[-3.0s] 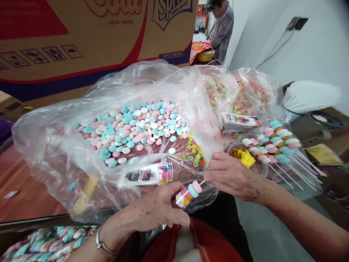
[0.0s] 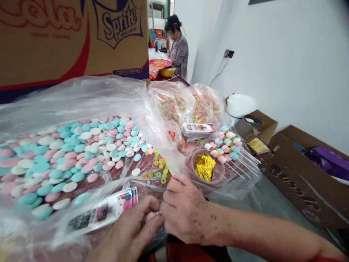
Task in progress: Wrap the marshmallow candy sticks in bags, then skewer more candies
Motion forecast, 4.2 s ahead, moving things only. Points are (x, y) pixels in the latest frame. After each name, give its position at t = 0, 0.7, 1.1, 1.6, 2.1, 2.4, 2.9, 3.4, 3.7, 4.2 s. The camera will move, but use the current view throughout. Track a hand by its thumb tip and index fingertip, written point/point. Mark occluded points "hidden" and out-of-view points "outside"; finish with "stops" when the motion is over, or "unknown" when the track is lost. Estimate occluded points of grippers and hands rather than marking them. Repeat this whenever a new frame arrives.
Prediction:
marshmallow candy stick: (135, 240) (148, 209) (145, 217) (143, 222) (145, 225) (144, 226) (141, 229) outside (116, 239) (97, 199)
printed clear candy bag: (132, 245) (147, 212) (142, 221) (141, 228) (144, 231) (143, 232) (140, 236) outside (110, 241) (95, 195)
gold twist tie: hidden hidden hidden (210, 157) (160, 191) (151, 191) (143, 192) (135, 204) (127, 214) (111, 235)
right hand: (160, 217)/(168, 217) (206, 166)/(206, 169) (211, 162)/(208, 165) (213, 159)/(213, 164) (164, 191)/(157, 197) (161, 191)/(157, 203) (158, 212)/(153, 210) (160, 237)/(148, 238) (154, 188)/(153, 194) (130, 209)/(128, 216)

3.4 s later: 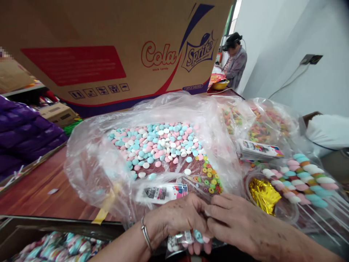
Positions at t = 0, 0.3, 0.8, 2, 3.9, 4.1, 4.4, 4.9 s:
marshmallow candy stick: (188, 237) (185, 212) (181, 176) hidden hidden hidden hidden hidden
printed clear candy bag: (183, 239) (182, 212) (180, 173) hidden hidden hidden hidden hidden
gold twist tie: (199, 193) (196, 198) (190, 207) hidden hidden hidden hidden hidden
printed clear candy bag: (161, 193) (161, 193) (161, 193) (161, 193) (202, 205) (197, 193) (199, 190) (208, 194)
left hand: (209, 241)/(216, 243) (203, 198)/(211, 193) (159, 170)/(192, 184) unknown
right hand: (216, 234)/(204, 228) (213, 188)/(209, 193) (199, 195)/(195, 200) (202, 198)/(203, 209) (209, 201)/(210, 204) (202, 193)/(201, 196) (203, 192)/(206, 199) (213, 193)/(223, 209)

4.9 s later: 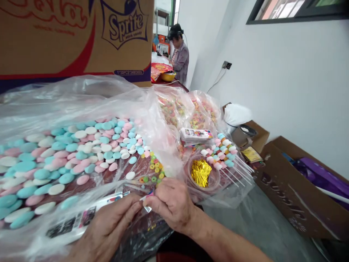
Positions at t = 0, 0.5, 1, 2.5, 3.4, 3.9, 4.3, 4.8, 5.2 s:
printed clear candy bag: (146, 203) (146, 199) (137, 201) (130, 233) (135, 243) outside outside (129, 261) outside
marshmallow candy stick: hidden hidden (226, 141) (158, 209) (153, 230) (150, 254) (140, 249) (140, 245) (136, 256)
left hand: (141, 205)/(139, 218) (143, 203)/(141, 211) (134, 205)/(135, 217) (141, 243)/(139, 246) (159, 253)/(154, 234) outside/(168, 224) outside/(150, 255) outside/(158, 243) outside/(156, 250)
right hand: (146, 203)/(161, 214) (243, 158)/(242, 157) (244, 160)/(239, 154) (183, 189)/(180, 194) (177, 208)/(190, 215) (168, 229)/(180, 233) (167, 212)/(179, 214) (160, 218)/(172, 215) (158, 224)/(171, 220)

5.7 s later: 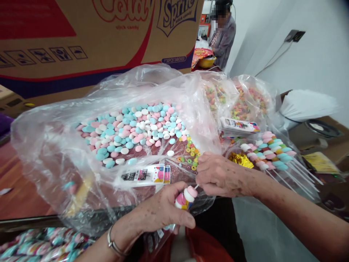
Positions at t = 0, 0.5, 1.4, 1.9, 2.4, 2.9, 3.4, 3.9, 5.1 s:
printed clear candy bag: (176, 210) (175, 213) (168, 218) (175, 205) (173, 202) (172, 211) (172, 209) (179, 201) (166, 213)
marshmallow candy stick: (180, 204) (179, 207) (171, 215) (177, 202) (175, 199) (172, 209) (172, 208) (179, 201) (167, 211)
left hand: (199, 229)/(193, 202) (197, 232)/(190, 203) (195, 238)/(194, 201) (194, 223)/(185, 197) (193, 210)/(189, 195) (185, 185)/(186, 194) (178, 171)/(184, 189) (181, 175)/(183, 184) (188, 193)/(184, 208)
right hand: (198, 184)/(211, 190) (196, 191)/(209, 197) (191, 191)/(199, 191) (192, 189)/(199, 189) (188, 179)/(181, 165) (186, 174)/(176, 171) (182, 183)/(176, 161) (184, 179)/(186, 180) (197, 196)/(184, 185)

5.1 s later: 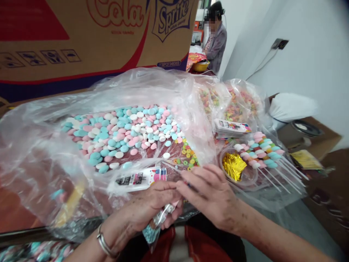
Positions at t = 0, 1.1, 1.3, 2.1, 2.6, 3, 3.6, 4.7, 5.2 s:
printed clear candy bag: (162, 216) (180, 194) (178, 194) (183, 203) (175, 201) (170, 216) (163, 232) (153, 158) (101, 190)
marshmallow candy stick: (164, 215) (181, 192) (180, 192) (183, 201) (176, 199) (171, 215) (165, 231) (154, 163) (101, 194)
gold twist tie: hidden hidden hidden (196, 176) (185, 175) hidden hidden (158, 190) hidden
left hand: (184, 195)/(180, 210) (187, 188)/(183, 202) (186, 188)/(183, 200) (195, 179)/(190, 184) (188, 177)/(183, 181) (190, 208)/(194, 209) (186, 222)/(195, 225) (138, 159)/(160, 173) (119, 188)/(115, 194)
right hand: (193, 198)/(180, 187) (230, 161)/(230, 164) (233, 159)/(233, 164) (197, 180)/(198, 193) (193, 190)/(186, 186) (194, 207)/(186, 203) (194, 213)/(193, 214) (168, 183)/(166, 195) (161, 210)/(163, 223)

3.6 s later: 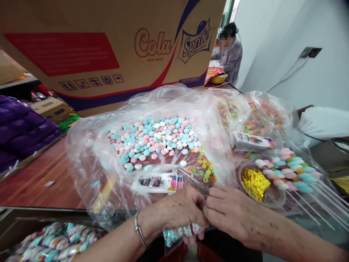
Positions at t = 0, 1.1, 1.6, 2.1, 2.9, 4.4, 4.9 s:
printed clear candy bag: (182, 232) (176, 162) (138, 182) hidden hidden hidden hidden
marshmallow candy stick: (183, 231) (177, 166) (138, 185) hidden hidden hidden hidden
printed clear candy bag: (157, 181) (157, 181) (157, 181) (157, 181) (173, 183) (201, 185) (199, 184)
left hand: (204, 229)/(213, 232) (166, 160)/(182, 175) (150, 182)/(147, 187) unknown
right hand: (211, 222)/(211, 224) (189, 186)/(186, 197) (180, 212)/(181, 225) (190, 206)/(186, 215) (188, 193)/(187, 181) (235, 185)/(233, 174) (297, 193)/(293, 198)

